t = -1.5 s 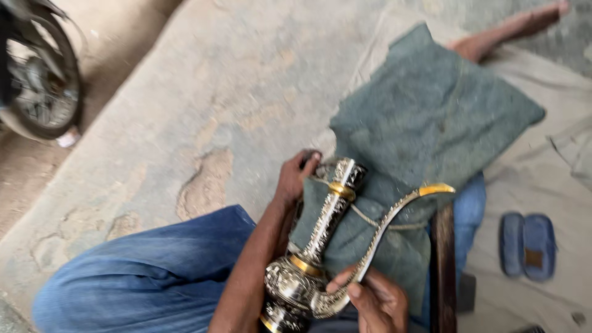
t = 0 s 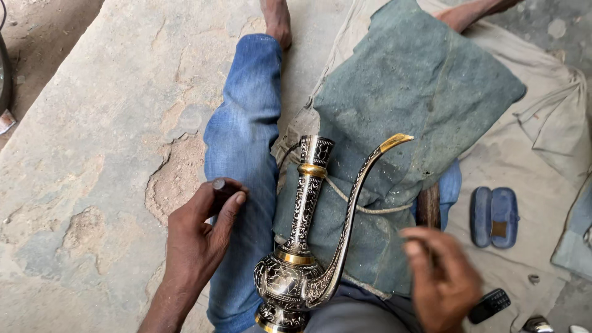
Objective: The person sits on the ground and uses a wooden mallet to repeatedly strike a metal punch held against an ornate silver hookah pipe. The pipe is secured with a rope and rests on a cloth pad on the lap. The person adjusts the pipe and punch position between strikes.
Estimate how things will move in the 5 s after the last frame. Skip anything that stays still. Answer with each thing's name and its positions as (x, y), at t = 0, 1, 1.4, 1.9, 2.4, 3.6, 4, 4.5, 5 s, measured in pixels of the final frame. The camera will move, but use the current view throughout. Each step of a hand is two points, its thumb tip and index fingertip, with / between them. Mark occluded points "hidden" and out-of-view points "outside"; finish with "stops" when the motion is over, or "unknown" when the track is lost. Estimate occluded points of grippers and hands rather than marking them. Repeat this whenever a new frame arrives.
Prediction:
ornate silver hookah pipe with curved spout: (298, 242) (289, 234) (289, 244) (298, 234) (308, 236) (302, 240) (295, 238) (312, 232) (309, 234)
wooden mallet stick: (428, 215) (428, 215) (428, 215) (457, 255) (491, 274) (410, 238) (408, 235) (535, 74) (419, 23)
dark metal punch: (219, 187) hidden hidden hidden (294, 136) hidden hidden hidden hidden
thin rope loop: (347, 199) (365, 187) (312, 174) (354, 193) (351, 186) (352, 189) (354, 182) stops
left hand: (241, 200)/(239, 190) (293, 277)/(296, 245) (313, 291)/(329, 260) (350, 276)/(345, 227) (297, 145)/(293, 152) (300, 179)/(295, 176) (283, 145)/(286, 132) (324, 244)/(317, 194) (327, 241)/(320, 197)
right hand: (417, 239)/(415, 227) (388, 205)/(384, 203) (345, 181)/(333, 173) (433, 300)/(479, 263) (428, 314)/(446, 285) (340, 281)/(367, 252) (339, 280)/(360, 247) (472, 141)/(498, 107) (401, 63)/(432, 14)

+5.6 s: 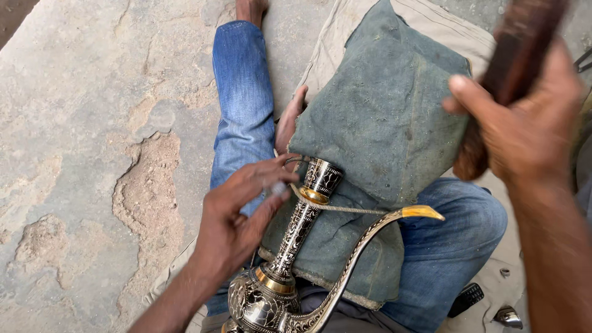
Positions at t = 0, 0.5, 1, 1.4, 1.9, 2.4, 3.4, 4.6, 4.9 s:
wooden mallet stick: (509, 69) (547, 213) (528, 200) (444, 162) (438, 176) (455, 167) (448, 182) (471, 173) (503, 199)
dark metal punch: (278, 190) (319, 148) (341, 159) (346, 168) (350, 166) (355, 164) (359, 170) (360, 175) (348, 140)
left hand: (284, 200)/(291, 181) (322, 176)/(327, 157) (337, 188)/(342, 160) (338, 189)/(348, 160) (345, 185)/(355, 152) (349, 185)/(361, 153) (348, 191)/(363, 160) (347, 190)/(371, 164) (346, 170)/(351, 143)
right hand: (462, 83)/(496, 48) (515, 231)/(523, 173) (471, 234)/(496, 199) (474, 197)/(474, 167) (471, 203)/(476, 173) (465, 205)/(468, 175) (456, 213)/(459, 188) (451, 204)/(461, 190) (468, 209)/(489, 191)

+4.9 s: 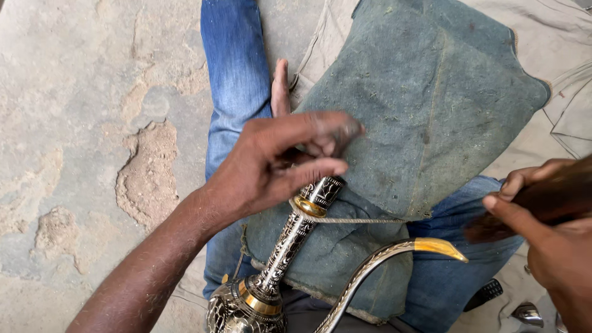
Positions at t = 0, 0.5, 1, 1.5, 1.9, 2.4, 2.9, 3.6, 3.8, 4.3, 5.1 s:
wooden mallet stick: (546, 199) (560, 197) (530, 160) (571, 153) (496, 168) (542, 168) (542, 164) (467, 177) (476, 181) (556, 207) (474, 147)
dark metal punch: (347, 141) (362, 149) (365, 158) (366, 156) (362, 155) (360, 153) (365, 160) (365, 162) (366, 163) (354, 151) (354, 148)
left hand: (343, 178)/(349, 144) (355, 179)/(372, 145) (351, 184)/(369, 142) (353, 180)/(369, 140) (351, 181)/(368, 144) (350, 181)/(365, 146) (350, 186)/(373, 150) (351, 184)/(376, 151) (350, 183)/(374, 152) (339, 178)/(359, 138) (344, 178)/(363, 137)
right hand: (498, 209)/(527, 188) (493, 233)/(518, 196) (486, 232)/(510, 180) (486, 231)/(491, 209) (489, 228)/(509, 184) (487, 237)/(503, 192) (476, 232)/(494, 207) (469, 234)/(488, 217) (467, 236)/(489, 219) (492, 227)/(512, 217) (499, 199)/(502, 162)

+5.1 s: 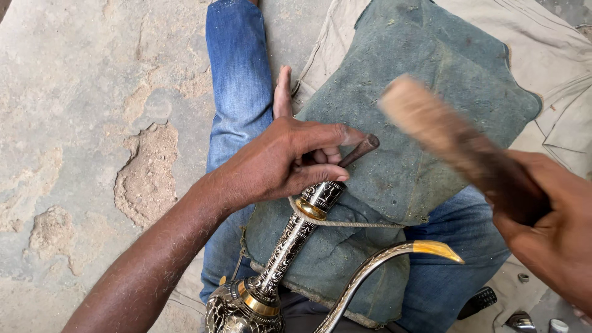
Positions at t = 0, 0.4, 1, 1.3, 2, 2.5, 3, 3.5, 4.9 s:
wooden mallet stick: (472, 154) (561, 161) (504, 150) (556, 207) (467, 163) (557, 123) (526, 143) (461, 177) (554, 267)
dark metal punch: (357, 152) (358, 153) (357, 159) (366, 169) (347, 162) (351, 164) (354, 167) (357, 171) (361, 181)
left hand: (346, 181)/(365, 141) (345, 181)/(366, 139) (345, 180)/(367, 145) (352, 194)/(367, 165) (346, 188)/(349, 149) (348, 188)/(353, 152) (350, 191)/(357, 153) (346, 193)/(357, 161) (354, 203)/(354, 180)
right hand: (495, 205)/(498, 170) (503, 193)/(512, 170) (503, 214)/(506, 170) (500, 211)/(522, 187) (508, 216)/(511, 176) (504, 209)/(515, 179) (500, 222)/(504, 178) (491, 226)/(499, 188) (497, 262)/(539, 213)

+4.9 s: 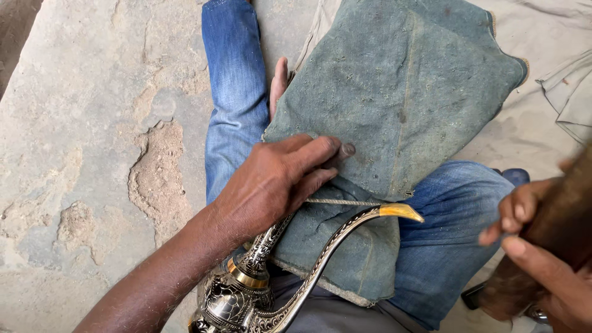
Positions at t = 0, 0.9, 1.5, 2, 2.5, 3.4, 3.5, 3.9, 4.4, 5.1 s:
wooden mallet stick: (550, 236) (437, 196) (549, 163) (553, 198) (466, 175) (432, 203) (454, 182) (437, 300) hidden hidden
dark metal punch: (341, 154) (347, 161) (351, 160) (351, 160) (352, 162) (352, 172) (348, 187) (222, 173) (240, 164) (280, 109)
left hand: (336, 177)/(335, 154) (332, 180)/(344, 150) (334, 183)/(346, 151) (335, 182)/(348, 151) (334, 186)/(351, 155) (337, 188)/(359, 165) (327, 188)/(345, 171) (229, 173)/(226, 159) (250, 182)/(244, 165) (291, 144)/(292, 123)
right hand: (491, 234)/(533, 181) (457, 234)/(478, 211) (472, 226)/(488, 208) (468, 207)/(490, 195) (452, 225)/(473, 212) (450, 241)/(466, 227) (462, 237)/(471, 229) (426, 299)/(434, 290) unknown

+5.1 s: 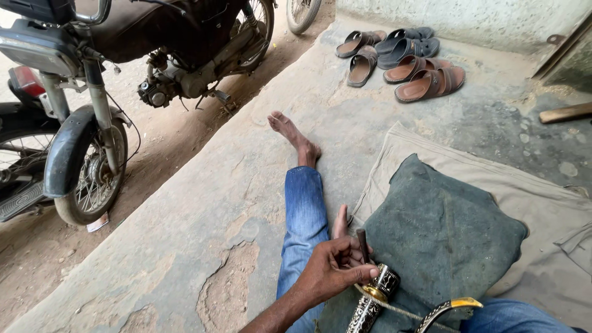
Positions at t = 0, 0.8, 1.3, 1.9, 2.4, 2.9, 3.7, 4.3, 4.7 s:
wooden mallet stick: hidden outside outside (448, 238) (414, 214) (397, 214) (395, 222) (400, 225) (413, 229)
dark metal punch: (364, 246) (394, 262) (367, 258) (369, 266) (366, 266) (363, 263) (365, 263) stops
left hand: (372, 272)/(370, 257) (391, 284)/(393, 266) (383, 278)/(368, 268) (385, 283)/(370, 263) (383, 280)/(366, 267) (381, 279)/(365, 264) (381, 280)/(369, 262) stops
right hand: outside/(419, 317) outside outside (485, 252)/(464, 218) (462, 238)/(441, 205) (488, 257)/(443, 205) (476, 268)/(432, 215) (483, 268)/(437, 217) (484, 259)/(446, 219)

